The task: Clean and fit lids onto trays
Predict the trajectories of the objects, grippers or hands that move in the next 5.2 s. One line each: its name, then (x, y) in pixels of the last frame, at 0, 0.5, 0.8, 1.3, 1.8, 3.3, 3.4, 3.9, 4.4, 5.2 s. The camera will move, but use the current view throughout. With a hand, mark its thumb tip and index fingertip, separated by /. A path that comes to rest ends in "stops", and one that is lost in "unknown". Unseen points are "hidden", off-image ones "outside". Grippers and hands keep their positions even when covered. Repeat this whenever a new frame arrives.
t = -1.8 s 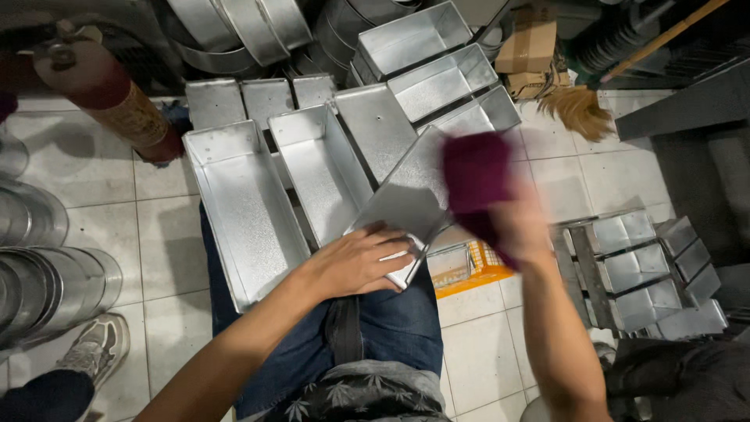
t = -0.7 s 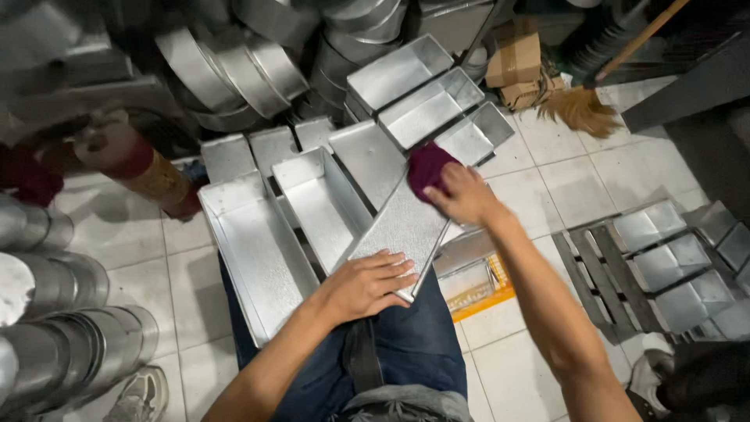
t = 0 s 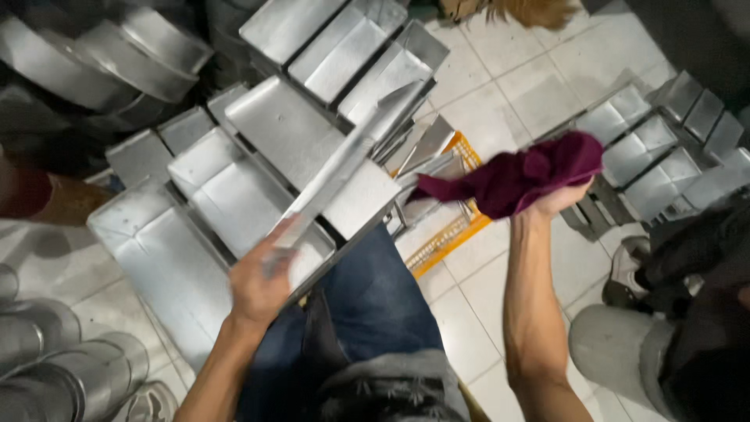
maroon cloth: (527, 176) (427, 199) (427, 199) (427, 199) (427, 199) (427, 199) (427, 199) (427, 199) (427, 199) (433, 186)
speckled metal lid: (340, 173) (326, 152) (356, 218) (409, 294) (402, 304) (316, 265) (307, 256) (239, 208) (254, 202) (244, 227)
triple metal loaf tray: (248, 211) (248, 211) (248, 211) (241, 215) (252, 210) (246, 213) (249, 213) (242, 218) (253, 215) (241, 232)
left hand: (296, 250)/(285, 230) (197, 212)/(207, 212) (247, 199)/(261, 206) (264, 334)/(235, 338) (292, 311)/(280, 323) (346, 346)/(285, 334) (348, 344)/(289, 331) (336, 334)/(286, 330) (329, 315)/(286, 327) (304, 322)/(262, 354)
right hand: (564, 152)/(543, 147) (409, 188)/(445, 131) (380, 287)/(322, 222) (411, 350)/(400, 268) (390, 363)/(382, 280) (363, 347)/(339, 309) (349, 333)/(327, 298) (276, 264)/(262, 240) (285, 257)/(275, 230) (427, 182)/(425, 183)

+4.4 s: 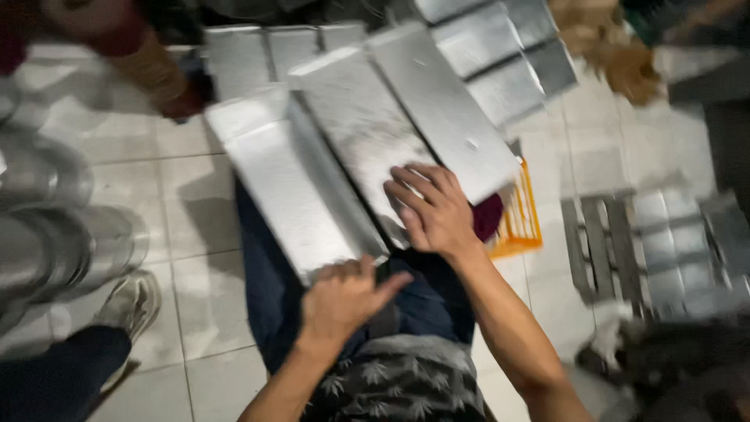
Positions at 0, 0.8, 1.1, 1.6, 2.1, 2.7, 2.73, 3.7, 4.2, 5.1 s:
maroon cloth: (487, 217) (478, 198) (469, 222) (469, 222) (469, 222) (469, 222) (469, 222) (469, 222) (461, 208) (431, 161)
speckled metal lid: (369, 147) (328, 167) (354, 139) (361, 133) (383, 137) (428, 136) (426, 136) (367, 111) stops
heavily stained metal lid: hidden (494, 156) (494, 156) (488, 158) (541, 193) (625, 203) (615, 203) (476, 167) (475, 166) (483, 187)
triple metal loaf tray: (366, 158) (325, 170) (354, 142) (360, 136) (381, 139) (416, 143) (416, 145) (356, 147) stops
left hand: (408, 282)/(359, 278) (364, 280)/(314, 294) (413, 252)/(413, 194) (430, 218)/(428, 200) (452, 239)/(464, 204) (502, 245)/(494, 184) (502, 246)/(492, 179) (369, 183)/(338, 139) (373, 187)/(351, 155) (390, 154)/(390, 121)
right hand: (398, 211)/(392, 181) (485, 193)/(483, 193) (460, 190)/(459, 186) (455, 171)/(460, 178) (527, 210)/(534, 214) (588, 226)/(590, 227) (580, 225)/(581, 230) (481, 178)/(480, 194) (536, 196)/(522, 182) (524, 164)/(513, 116)

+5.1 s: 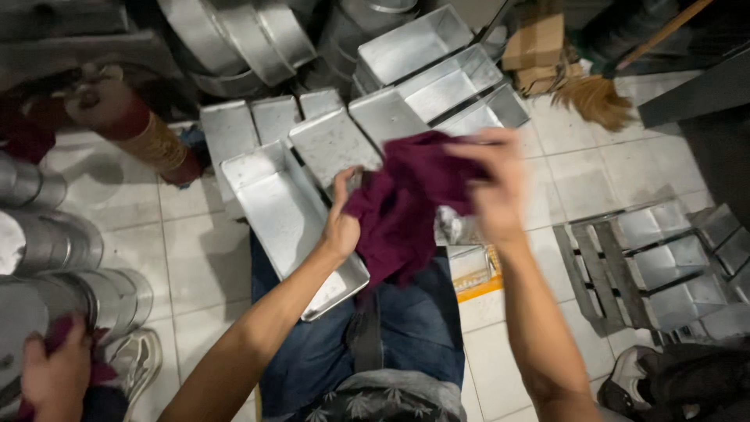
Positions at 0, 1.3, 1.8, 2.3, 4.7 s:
maroon cloth: (410, 202) (377, 233) (387, 198) (589, 184) (511, 156)
heavily stained metal lid: (445, 220) (423, 183) (425, 184) (424, 164) (426, 206)
left hand: (364, 198)/(363, 169) (325, 183)/(335, 176) (325, 174)/(339, 182) (400, 241)/(404, 220) (427, 288)/(426, 279)
right hand: (469, 198)/(451, 158) (393, 233)/(375, 222) (357, 217)/(343, 181) (624, 176)/(620, 160) (514, 165)/(510, 160)

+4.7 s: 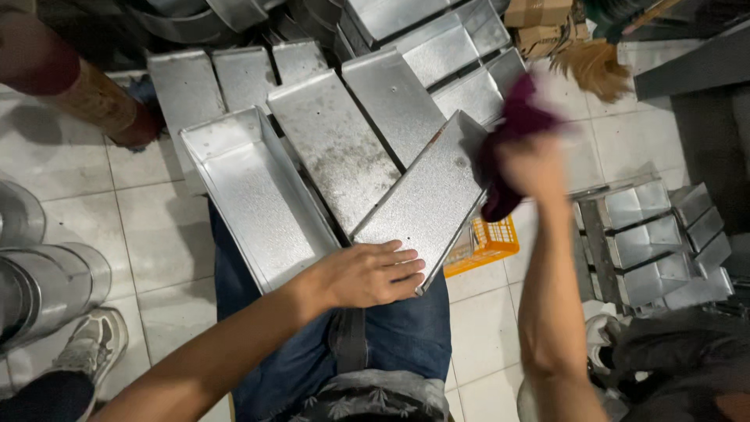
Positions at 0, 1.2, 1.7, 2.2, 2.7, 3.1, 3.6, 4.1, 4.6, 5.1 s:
maroon cloth: (516, 135) (453, 130) (424, 222) (536, 219) (462, 219) stops
speckled metal lid: (336, 150) (336, 150) (336, 150) (336, 150) (336, 150) (336, 150) (336, 150) (346, 182) (339, 184) (339, 184)
heavily stained metal lid: (424, 199) (423, 211) (442, 189) (440, 195) (396, 160) (417, 228) (441, 285) (437, 361) (398, 357) (372, 341)
triple metal loaf tray: (330, 170) (330, 170) (330, 170) (330, 170) (330, 170) (330, 170) (330, 170) (339, 189) (329, 193) (329, 193)
left hand: (421, 290)/(419, 279) (422, 293)/(409, 274) (412, 296)/(413, 223) (416, 280)/(422, 244) (293, 171)/(302, 176) (336, 163)/(346, 167) (284, 328)/(267, 271) (312, 303)/(279, 276) (282, 318)/(266, 254) (164, 163)/(169, 139)
right hand: (520, 147)/(515, 140) (463, 154)/(465, 145) (408, 294)/(395, 282) (537, 228)/(521, 224) (501, 226)/(550, 202) (428, 302)/(423, 213) (448, 354)/(447, 263) outside/(439, 341) outside/(401, 333) (364, 409)/(373, 310)

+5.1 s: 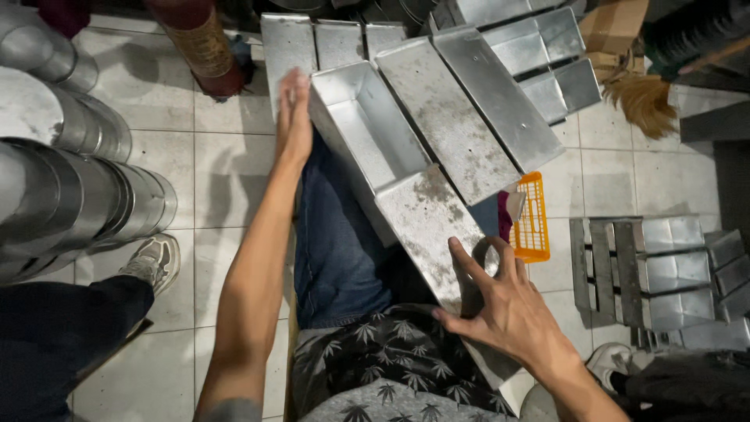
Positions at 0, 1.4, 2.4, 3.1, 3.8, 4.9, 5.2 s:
speckled metal lid: (448, 121) (448, 125) (355, 29) (355, 75) (353, 67) (350, 61) (362, 36)
heavily stained metal lid: (451, 264) (384, 156) (274, 37) (297, 74) (293, 65) (291, 65) (300, 43)
triple metal loaf tray: (436, 129) (439, 135) (355, 38) (355, 78) (352, 71) (349, 67) (356, 45)
left hand: (302, 85)/(298, 73) (326, 90)/(322, 87) outside (269, 12)/(264, 24) (304, 156)/(267, 124) (288, 152)/(275, 140) (280, 151)/(246, 131)
right hand: (437, 319)/(454, 240) (556, 139)/(551, 139) (470, 89)/(467, 90) (439, 136)/(439, 138) (438, 115)/(439, 128) (425, 103)/(425, 128) (437, 103)/(457, 115)

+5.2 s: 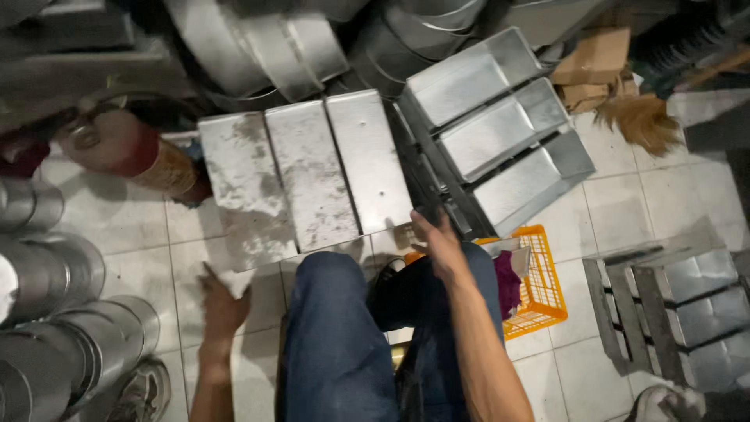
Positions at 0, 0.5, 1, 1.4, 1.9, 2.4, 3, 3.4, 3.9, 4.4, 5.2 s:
maroon cloth: (506, 284) (506, 284) (506, 284) (506, 284) (506, 284) (506, 284) (506, 284) (498, 284) (496, 285) (645, 290) (467, 195)
triple metal loaf tray: (498, 131) (498, 131) (500, 131) (538, 147) (470, 256) (399, 283) (400, 282) (395, 258) (408, 253) (415, 272) (405, 270)
left hand: (249, 280)/(209, 263) (416, 192)/(398, 174) (447, 212)/(457, 173) (417, 208)/(451, 163) (383, 363)/(419, 333) (431, 407)/(445, 326) (432, 380)/(438, 309) (420, 391)/(424, 312) (423, 383)/(450, 327) (449, 374)/(455, 309) (418, 366)/(455, 301)
right hand: (407, 212)/(433, 208) (550, 218)/(539, 225) (512, 216)/(527, 201) (562, 245)/(570, 231) (582, 335)/(569, 306) (521, 317)/(517, 317) (539, 279)/(526, 274) (480, 300)/(503, 303) (507, 302)/(502, 298) (708, 318)/(682, 319) (441, 258)/(421, 238)

